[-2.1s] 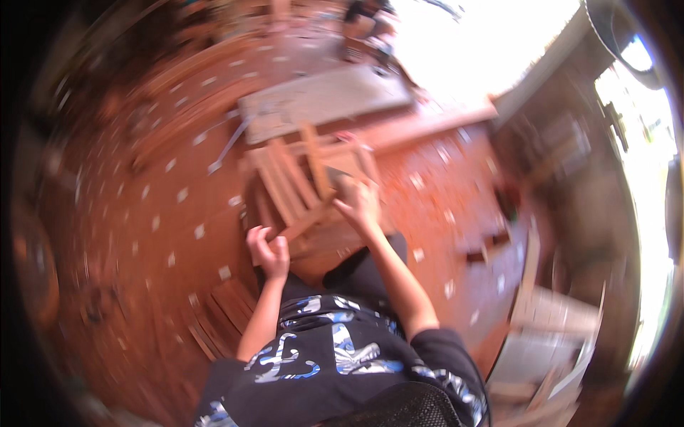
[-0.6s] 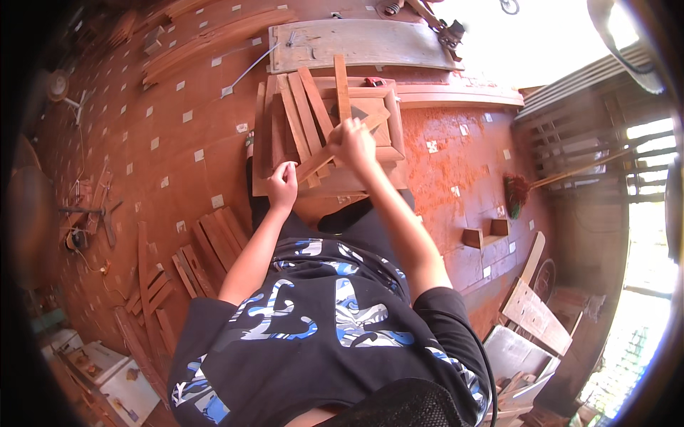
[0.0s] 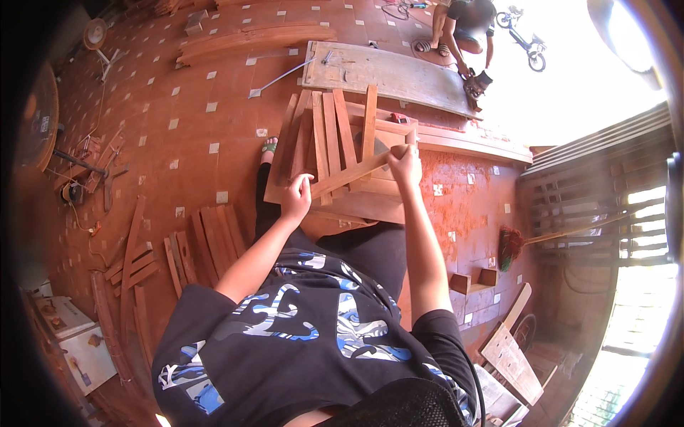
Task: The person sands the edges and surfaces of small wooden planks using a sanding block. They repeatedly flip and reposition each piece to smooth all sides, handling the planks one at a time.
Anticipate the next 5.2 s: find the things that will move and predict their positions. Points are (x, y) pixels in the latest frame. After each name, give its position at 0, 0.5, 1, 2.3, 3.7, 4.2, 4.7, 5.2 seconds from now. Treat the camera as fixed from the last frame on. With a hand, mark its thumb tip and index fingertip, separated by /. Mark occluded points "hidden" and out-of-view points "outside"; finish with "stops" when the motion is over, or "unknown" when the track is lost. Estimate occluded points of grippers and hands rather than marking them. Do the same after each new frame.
sanding block: (398, 153) (319, 191) (373, 159) (369, 165) (364, 180) (368, 188) (373, 165) (357, 172)
small wooden plank: (355, 172) (360, 170) (351, 173) (349, 174) (352, 175) (355, 179) (353, 181) (344, 183)
left hand: (307, 178)/(310, 175) (303, 179)/(309, 178) (303, 180)/(307, 177) (302, 183)/(307, 179) (308, 185)/(312, 177) (309, 183)/(306, 176) (302, 182)/(310, 188) (292, 187)/(296, 184)
right hand: (387, 155)/(403, 150) (313, 196)/(327, 172) (367, 160)/(390, 143) (362, 168)/(387, 148) (356, 181)/(377, 163) (358, 189)/(377, 174) (371, 161)/(389, 152) (352, 168)/(373, 154)

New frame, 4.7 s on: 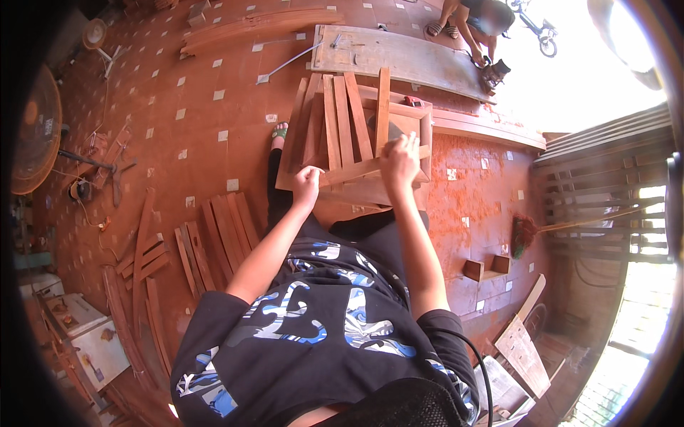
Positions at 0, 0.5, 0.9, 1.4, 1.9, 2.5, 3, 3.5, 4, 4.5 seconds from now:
sanding block: (389, 151) (372, 158) (416, 160) (436, 190) (437, 195) (427, 194) (431, 210) (422, 214) (403, 213) (392, 139)
small wooden plank: (369, 168) (359, 169) (368, 168) (391, 182) (423, 147) (414, 145) stops
small wooden plank: (383, 112) (383, 112) (383, 112) (383, 112) (383, 112) (383, 112) (385, 108) (387, 111) (352, 148) (349, 148)
left hand: (315, 168)/(323, 174) (304, 173)/(309, 170) (317, 161)/(322, 171) (365, 208)/(353, 212) (418, 171)/(406, 175) (408, 186)/(404, 188) (394, 152)/(376, 125) (386, 109)/(388, 109) (325, 175)/(326, 165) (309, 172)/(313, 196)
right hand: (387, 146)/(405, 137) (367, 154)/(389, 139) (411, 157)/(433, 145) (426, 182)/(439, 182) (438, 183)/(446, 183) (440, 181)/(437, 179) (444, 199)/(448, 191) (429, 203)/(435, 194) (413, 203)/(410, 195) (385, 150)/(406, 130)

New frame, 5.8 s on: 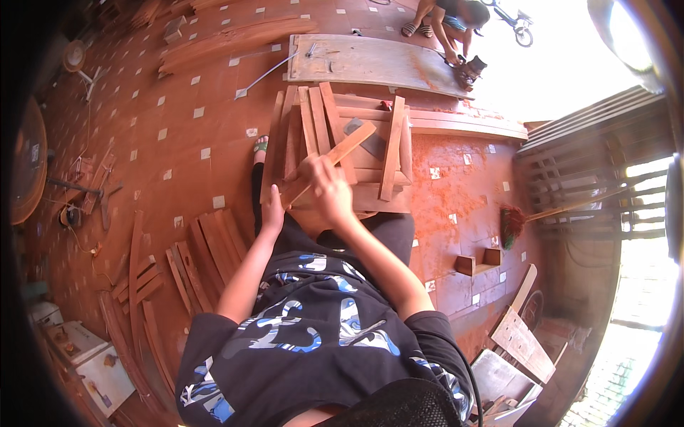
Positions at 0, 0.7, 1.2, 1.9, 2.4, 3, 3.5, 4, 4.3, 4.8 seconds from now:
sanding block: (310, 169) (293, 187) (309, 174) (329, 154) (373, 129) (310, 176) (366, 133) (319, 174) (344, 152) (330, 154)
left hand: (270, 184)/(286, 197) (270, 185)/(287, 190) (275, 185)/(288, 199) (275, 186)/(288, 203) (272, 183)/(287, 199) (276, 184)/(292, 185) (292, 185)/(295, 186) (281, 185)/(291, 183) (279, 182)/(290, 183) (274, 181)/(291, 184)
right hand: (316, 182)/(316, 160) (297, 204)/(298, 177) (313, 190)/(319, 169) (325, 170)/(334, 149) (368, 137)/(380, 121) (314, 192)/(314, 167) (360, 144)/(375, 126) (317, 190)/(327, 164) (343, 161)/(353, 144) (328, 169)/(337, 147)

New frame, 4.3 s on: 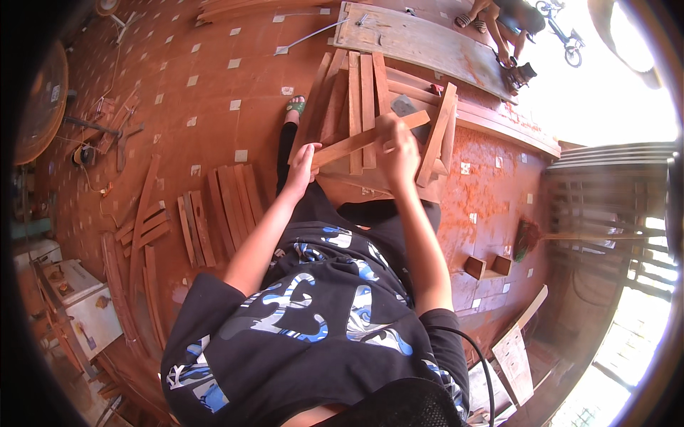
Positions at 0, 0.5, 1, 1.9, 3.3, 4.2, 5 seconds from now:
sanding block: (386, 126) (371, 126) (366, 131) (365, 128) (366, 133) (423, 121) (402, 123)
right hand: (383, 136)/(397, 120) (365, 141)/(379, 119) (361, 144)/(374, 123) (365, 141)/(374, 124) (360, 152)/(375, 129) (414, 132)/(433, 117) (396, 136)/(409, 119)

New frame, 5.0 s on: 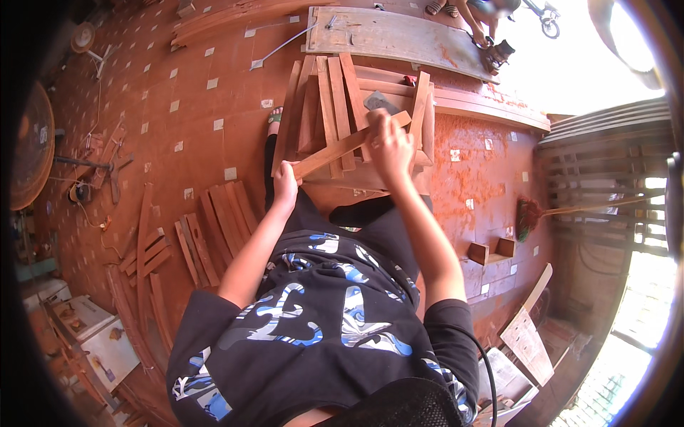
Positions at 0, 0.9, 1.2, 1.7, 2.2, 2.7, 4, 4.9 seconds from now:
sanding block: (377, 120) (293, 172) (376, 123) (317, 142) (376, 123) (333, 143) (344, 143) (310, 171)
right hand: (374, 134)/(384, 114) (300, 189)/(303, 162) (371, 137)/(382, 119) (316, 163)/(324, 136) (368, 138)/(382, 118) (328, 164)/(340, 137) (339, 160)/(352, 136) (310, 189)/(320, 159)

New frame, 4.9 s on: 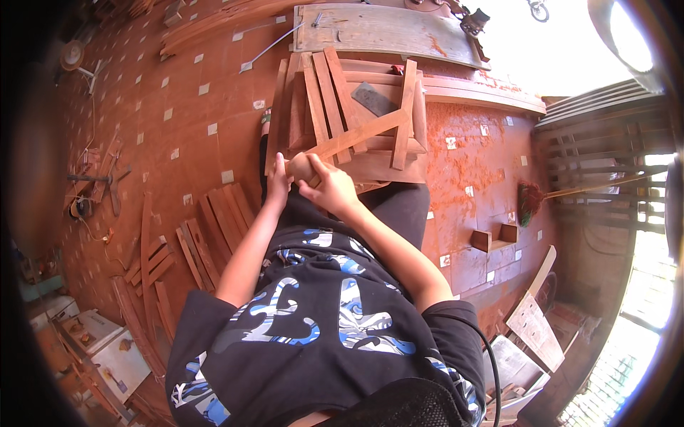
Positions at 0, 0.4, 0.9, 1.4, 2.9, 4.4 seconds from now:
sanding block: (300, 167) (397, 112) (404, 108) (399, 101) (400, 109) (391, 112)
left hand: (275, 154)/(291, 164) (277, 153)/(288, 162) (278, 153)/(290, 164) (278, 154)/(289, 165) (341, 159)/(324, 144) (340, 160)/(322, 148)
right hand: (302, 184)/(310, 154) (385, 119)/(406, 109) (395, 112)/(414, 104) (394, 113)/(409, 96) (388, 115)/(415, 102) (380, 111)/(399, 113)

